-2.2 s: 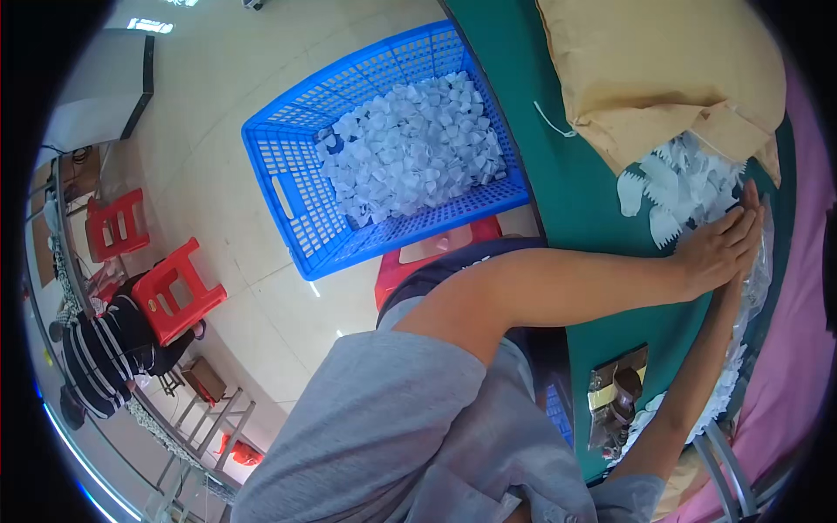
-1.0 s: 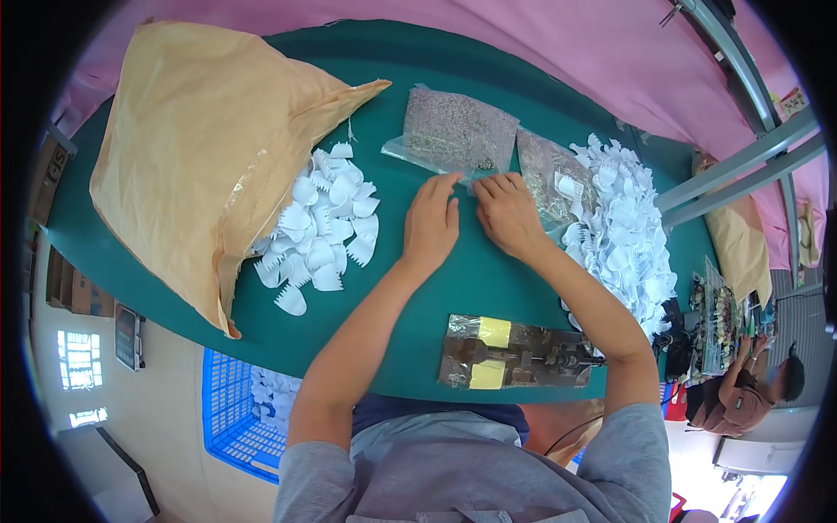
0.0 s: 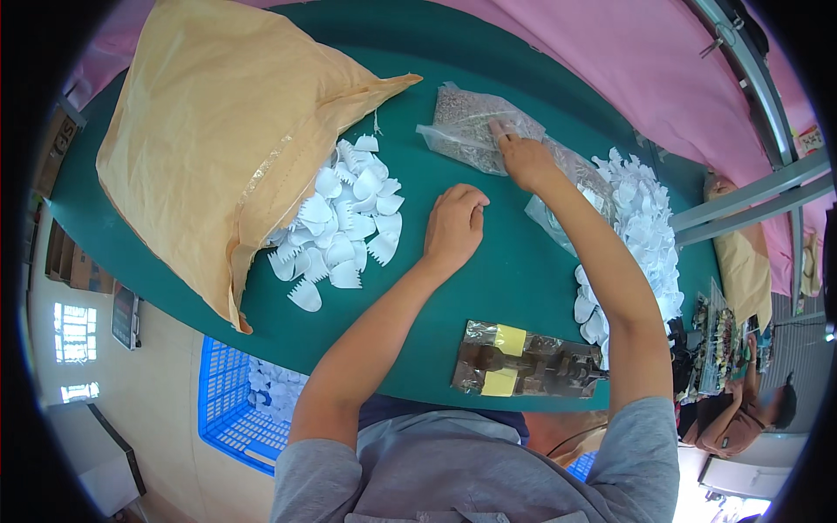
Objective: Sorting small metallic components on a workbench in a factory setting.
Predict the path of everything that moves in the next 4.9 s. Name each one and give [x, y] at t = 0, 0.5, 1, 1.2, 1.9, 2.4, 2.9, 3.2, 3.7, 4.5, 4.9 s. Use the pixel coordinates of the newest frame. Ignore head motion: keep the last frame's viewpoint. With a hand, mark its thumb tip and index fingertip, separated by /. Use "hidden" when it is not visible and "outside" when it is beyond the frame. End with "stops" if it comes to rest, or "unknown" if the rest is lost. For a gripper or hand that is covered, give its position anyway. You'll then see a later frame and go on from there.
bunch of small metal springs: hidden hidden hidden hidden hidden [493, 195] [469, 205] [485, 224] [489, 221] [476, 216] [476, 217]
left hand: [476, 207]/[482, 203] [469, 206]/[476, 191] [468, 205]/[474, 188] [470, 205]/[478, 190] [466, 207]/[475, 181] [465, 202]/[478, 181] [455, 200]/[468, 181] [491, 223]/[479, 185] [499, 237]/[478, 189] [450, 196]/[461, 183] [455, 205]/[466, 187]
right hand: [507, 158]/[493, 125] [503, 172]/[493, 158] [516, 192]/[508, 184] [517, 192]/[509, 184] [504, 198]/[487, 168] [491, 205]/[489, 190] [479, 240]/[471, 219] [513, 194]/[502, 180] [500, 197]/[488, 177] [505, 184]/[501, 173] [506, 224]/[495, 211]

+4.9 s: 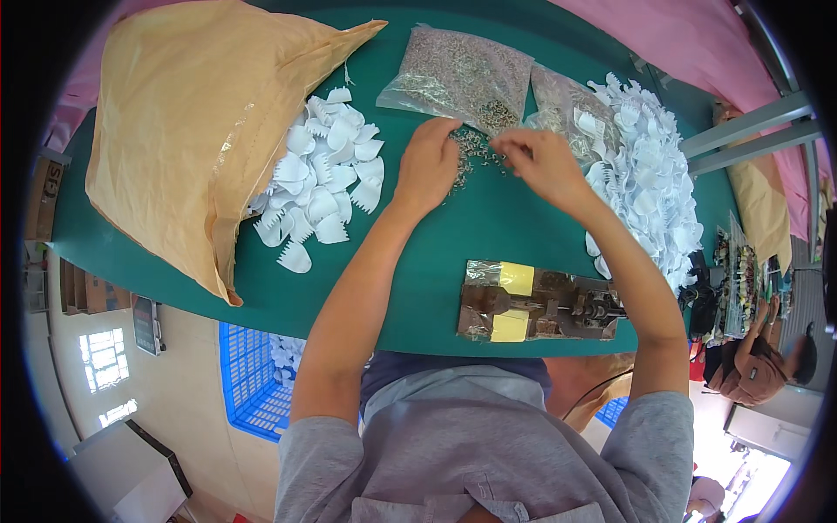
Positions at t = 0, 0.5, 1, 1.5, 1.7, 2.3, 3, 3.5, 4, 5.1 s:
bunch of small metal springs: [471, 152] [468, 153] [472, 158] [474, 165] [473, 168] [462, 165] stops
left hand: [446, 141]/[456, 122] [451, 143]/[465, 122] [452, 146]/[469, 123] [460, 145]/[471, 128] [468, 154]/[470, 138] [465, 168]/[469, 149] stops
right hand: [504, 155]/[491, 143] [499, 179]/[487, 139] [491, 160]/[482, 134] [497, 166]/[481, 142] [510, 166]/[495, 144] [504, 209]/[486, 184] [488, 187]/[485, 170] [495, 193]/[494, 182] [510, 194]/[502, 179] [481, 192]/[480, 181]

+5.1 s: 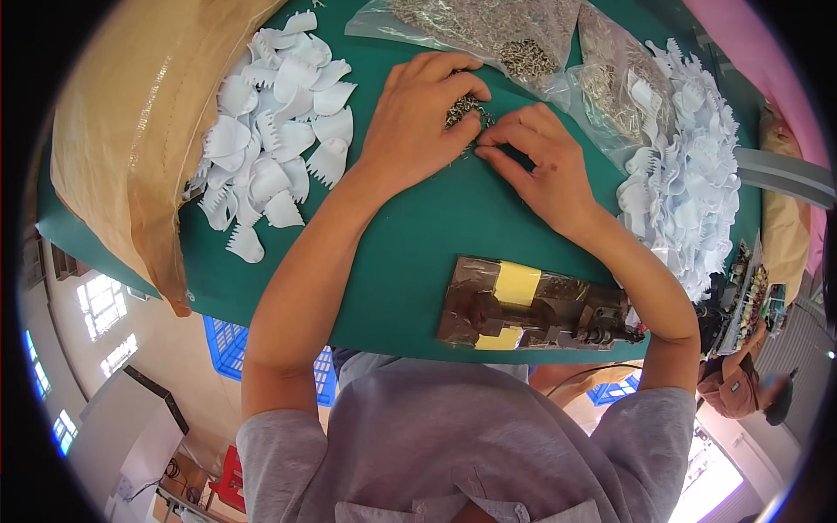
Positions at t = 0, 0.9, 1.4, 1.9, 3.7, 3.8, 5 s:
right hand: [488, 157]/[488, 143] [492, 132]/[498, 117] [504, 152]/[503, 131] [491, 123]/[495, 114] [478, 155]/[475, 142] [483, 157]/[479, 144] [513, 181]/[515, 177]

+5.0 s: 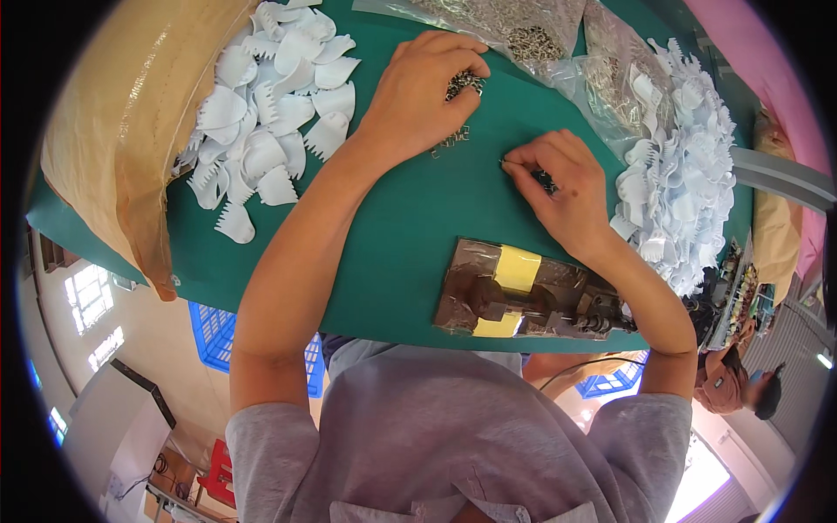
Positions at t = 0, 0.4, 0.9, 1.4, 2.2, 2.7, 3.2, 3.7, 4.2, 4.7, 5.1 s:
right hand: [514, 167]/[517, 163] [482, 161]/[484, 139] [482, 149]/[485, 139] [499, 145]/[495, 127] [488, 154]/[482, 133] [496, 155]/[485, 138] [498, 164]/[483, 146] [526, 197]/[512, 183] [488, 150]/[478, 129] [480, 153]/[478, 135] [489, 161]/[489, 151]

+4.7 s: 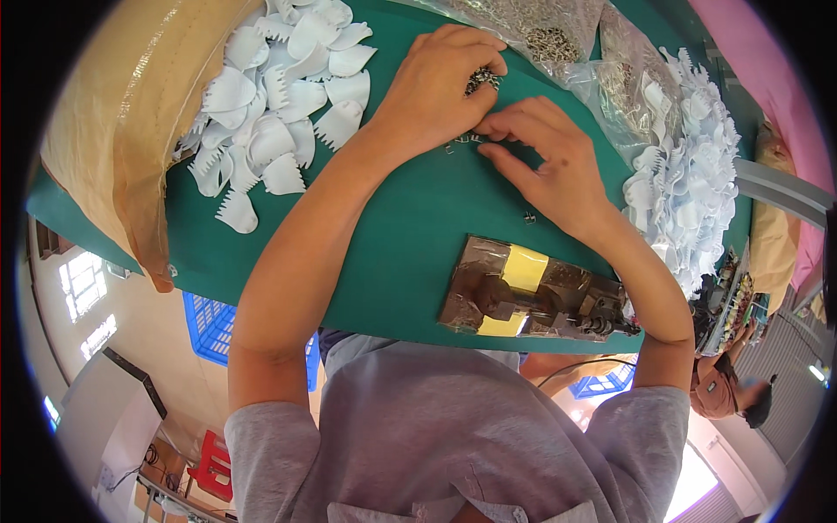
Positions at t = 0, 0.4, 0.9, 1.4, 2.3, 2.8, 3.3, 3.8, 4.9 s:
right hand: [490, 149]/[489, 131] [498, 157]/[499, 147] [544, 191]/[542, 178] [484, 158]/[474, 141] [480, 183]/[454, 159] [520, 205]/[505, 183] [481, 178]/[463, 151] [468, 154]/[458, 142] [505, 188]/[497, 170]

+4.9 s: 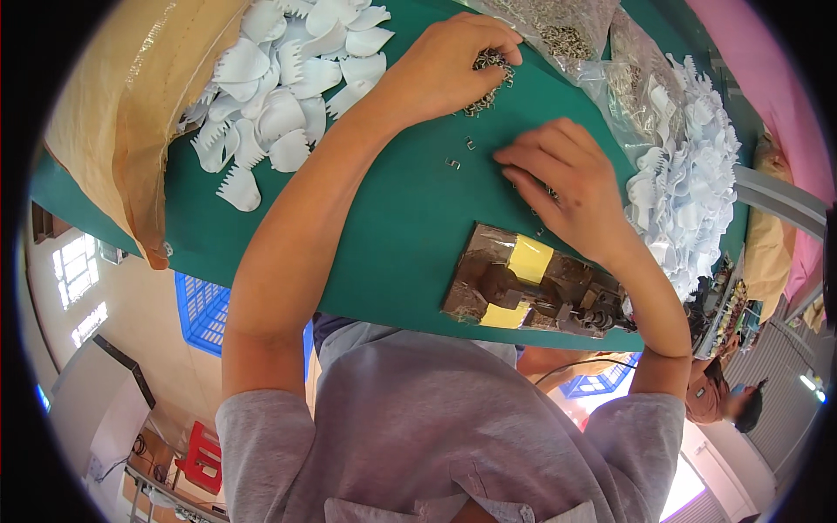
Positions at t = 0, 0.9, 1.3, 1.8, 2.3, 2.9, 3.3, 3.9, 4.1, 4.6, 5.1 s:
right hand: [515, 179]/[508, 160] [483, 158]/[479, 133] [489, 153]/[484, 127] [500, 136]/[487, 119] [500, 140]/[482, 126] [488, 146]/[482, 128] [492, 145]/[476, 131] [484, 147]/[465, 131] [487, 156]/[461, 136] [498, 167]/[463, 148] [500, 182]/[470, 157]

